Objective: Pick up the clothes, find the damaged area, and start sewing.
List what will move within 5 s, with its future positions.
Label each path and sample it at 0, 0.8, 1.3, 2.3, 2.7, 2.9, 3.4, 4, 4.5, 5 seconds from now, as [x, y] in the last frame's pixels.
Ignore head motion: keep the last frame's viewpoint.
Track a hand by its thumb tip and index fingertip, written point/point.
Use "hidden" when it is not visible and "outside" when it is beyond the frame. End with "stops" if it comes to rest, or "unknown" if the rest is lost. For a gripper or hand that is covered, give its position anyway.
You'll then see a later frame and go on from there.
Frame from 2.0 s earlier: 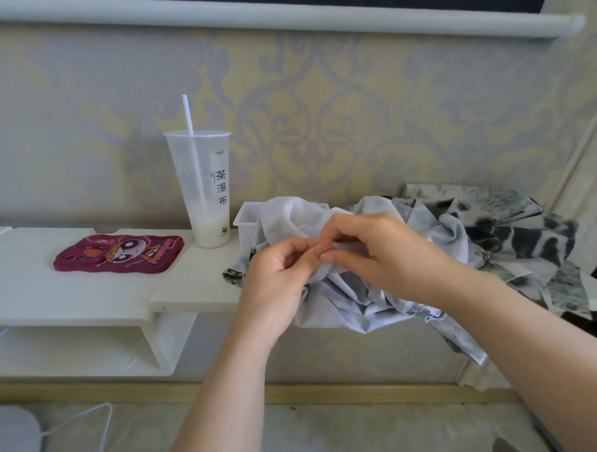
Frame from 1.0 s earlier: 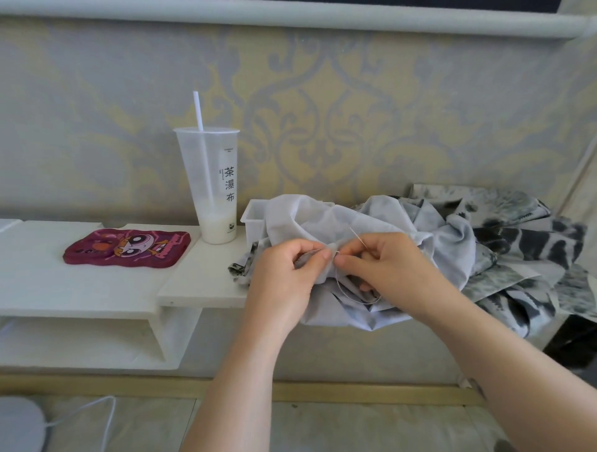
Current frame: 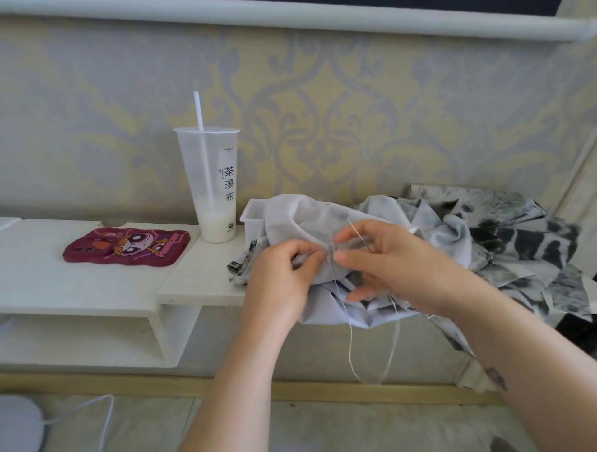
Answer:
grey and black patterned garment: [410, 256] [413, 256] [401, 260] [413, 258] [390, 273] [386, 266] [383, 264] [389, 264] [404, 262] [385, 278]
sewing needle with white thread: [334, 248] [323, 249] [325, 264] [310, 229] [320, 226] [314, 227] [348, 149] [380, 159] [339, 217] [326, 236]
left hand: [322, 249]/[325, 253] [313, 256]/[319, 255] [312, 253]/[319, 255] [312, 236]/[319, 236] [318, 244]/[325, 247] [317, 244]/[323, 249] [315, 242]/[321, 250] [314, 245]/[322, 251] [315, 257]/[324, 258] [313, 257]/[320, 256]
right hand: [331, 258]/[330, 251] [348, 238]/[328, 246] [332, 262]/[345, 286] [316, 253]/[317, 242] [316, 215]/[355, 245] [312, 219]/[320, 239] [348, 153]/[337, 176] [378, 154]/[372, 167] [342, 218]/[345, 230] [342, 227]/[334, 237]

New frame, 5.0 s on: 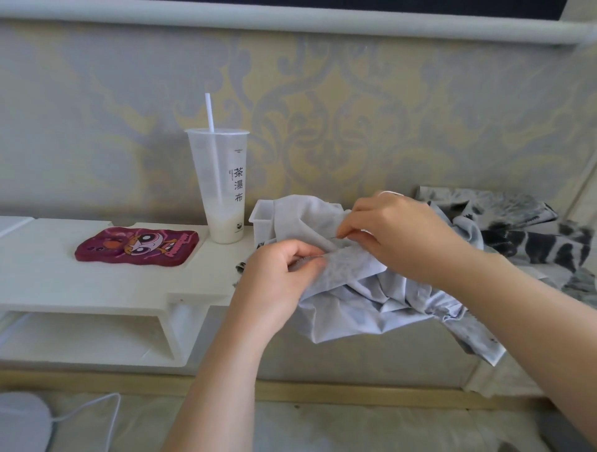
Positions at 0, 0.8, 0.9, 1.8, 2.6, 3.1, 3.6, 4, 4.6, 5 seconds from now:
grey and black patterned garment: [396, 280] [395, 276] [396, 275] [393, 284] [395, 287] [418, 270] [411, 275] [419, 264] [409, 267] [408, 269]
sewing needle with white thread: [336, 237] [332, 245] [332, 245] [317, 243] [344, 171] [326, 249] [331, 250] [351, 248] [316, 254] [319, 266]
left hand: [323, 257]/[330, 257] [320, 254]/[325, 254] [321, 253]/[326, 254] [316, 247]/[319, 243] [310, 249]/[316, 250] [308, 253]/[314, 251] [306, 253]/[311, 250] [314, 258]/[319, 254] [310, 260]/[312, 257] [305, 257]/[309, 254]
right hand: [352, 228]/[344, 238] [343, 229]/[326, 240] [342, 228]/[325, 239] [328, 241]/[316, 233] [339, 192]/[336, 194] [326, 245]/[338, 258] [329, 267]/[329, 262] [352, 248]/[361, 258] [323, 253]/[314, 246] [316, 265]/[326, 261]

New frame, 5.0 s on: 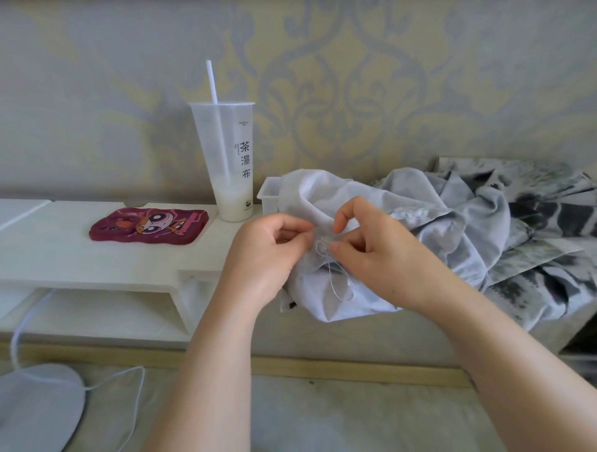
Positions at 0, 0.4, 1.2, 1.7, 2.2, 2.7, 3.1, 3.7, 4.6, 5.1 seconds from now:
grey and black patterned garment: [424, 242] [427, 241] [432, 240] [432, 239] [435, 240] [436, 238] [431, 236] [411, 248] [402, 242] [434, 239]
sewing needle with white thread: [328, 240] [330, 241] [329, 233] [329, 233] [329, 220] [324, 219] [316, 210] [310, 201] [364, 120] [338, 199]
left hand: [314, 232]/[318, 228] [317, 230]/[322, 227] [316, 223]/[321, 213] [318, 223]/[323, 215] [323, 216]/[321, 207] [316, 220]/[324, 219] [318, 214]/[324, 215] [314, 214]/[319, 215] [310, 222]/[314, 225] [322, 220]/[330, 221]
right hand: [325, 239]/[335, 235] [329, 241]/[338, 236] [336, 233]/[340, 226] [338, 236]/[341, 229] [331, 224]/[332, 227] [335, 233]/[318, 237] [335, 221]/[347, 219] [301, 195]/[309, 208] [363, 115]/[360, 118] [338, 196]/[344, 205]

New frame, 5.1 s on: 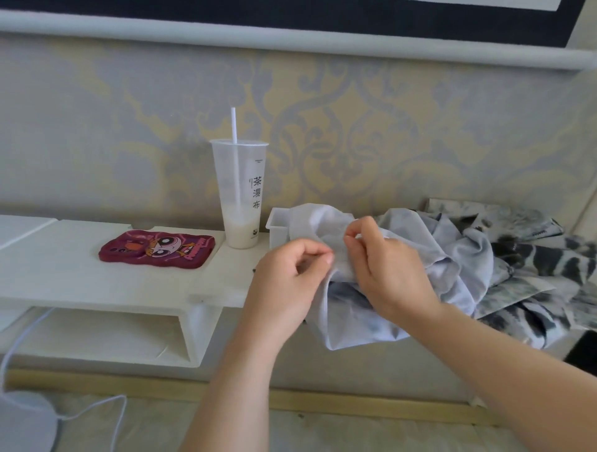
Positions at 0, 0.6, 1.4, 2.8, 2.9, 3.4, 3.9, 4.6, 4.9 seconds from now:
grey and black patterned garment: [429, 275] [421, 277] [409, 298] [402, 304] [417, 276] [405, 285] [416, 252] [418, 274] [432, 272]
sewing needle with white thread: [345, 236] [362, 250] [348, 271] [354, 206] [335, 266] [351, 238] [360, 285] [365, 256] [333, 250]
left hand: [330, 253]/[337, 255] [344, 283]/[347, 286] [341, 279]/[345, 285] [324, 265]/[329, 279] [326, 262]/[331, 270] [325, 266]/[329, 274] [315, 263]/[320, 269] [328, 269]/[333, 273] [322, 269]/[326, 272]
right hand: [346, 233]/[350, 240] [372, 252]/[370, 256] [358, 251]/[344, 271] [352, 214]/[365, 225] [335, 270]/[341, 286] [347, 230]/[357, 255] [350, 297]/[361, 306] [369, 247]/[372, 258] [349, 249]/[324, 241]

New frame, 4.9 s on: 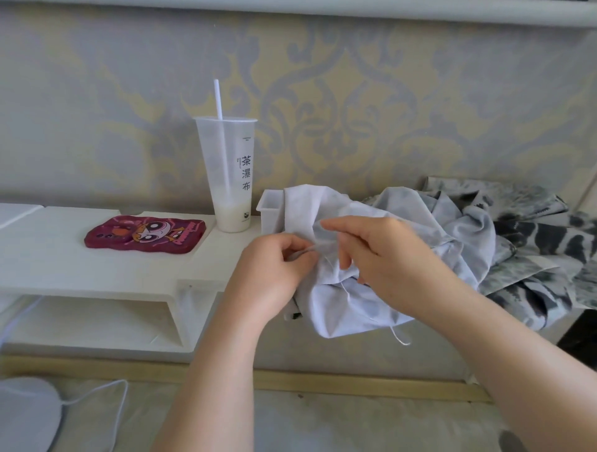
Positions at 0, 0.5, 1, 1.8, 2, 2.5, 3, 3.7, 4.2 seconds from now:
grey and black patterned garment: [429, 252] [417, 259] [417, 259] [430, 252] [427, 253] [398, 263] [405, 262] [427, 258] [402, 270]
sewing needle with white thread: [325, 230] [321, 259] [322, 261] [312, 229] [317, 224] [359, 173] [376, 176] [358, 221] [338, 226]
left hand: [314, 251]/[318, 254] [309, 250]/[319, 250] [312, 251]/[320, 248] [310, 221]/[315, 217] [316, 220]/[321, 222] [319, 231]/[326, 236] [314, 231]/[321, 237] [325, 257]/[330, 257] [323, 264]/[331, 267]
right hand: [342, 229]/[315, 221] [326, 262]/[330, 258] [329, 264]/[331, 260] [316, 244]/[312, 236] [314, 232]/[325, 219] [360, 155]/[352, 163] [374, 159]/[370, 164] [362, 221]/[363, 231] [347, 224]/[338, 225]

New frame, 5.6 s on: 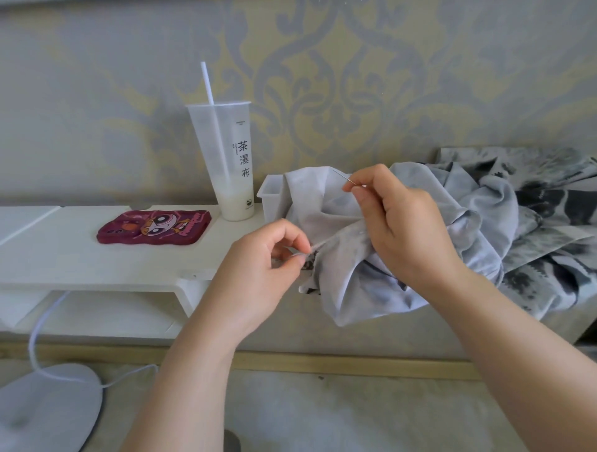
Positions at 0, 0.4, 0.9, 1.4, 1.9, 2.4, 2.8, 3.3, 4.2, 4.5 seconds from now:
grey and black patterned garment: [434, 238] [437, 239] [417, 227] [407, 225] [398, 210] [421, 180] [442, 149] [452, 225] [495, 213] [490, 216]
sewing needle with white thread: [343, 177] [339, 177] [349, 124] [350, 96] [345, 99] [409, 42] outside [407, 161] [418, 145] [412, 126]
left hand: [304, 255]/[309, 253] [321, 270]/[324, 268] [288, 206]/[293, 212] [296, 191]/[308, 213] [274, 150]/[277, 162] [341, 68]/[327, 98] outside/[334, 8] [342, 208]/[313, 221] [380, 185]/[403, 187] [364, 154]/[390, 162]
right hand: [362, 185]/[349, 186] [358, 182]/[347, 184] [371, 127]/[364, 133] [374, 98]/[369, 108] [365, 98]/[363, 112] [428, 25]/[423, 42] outside [430, 163]/[421, 165] [440, 145]/[431, 146] [435, 123]/[429, 124]

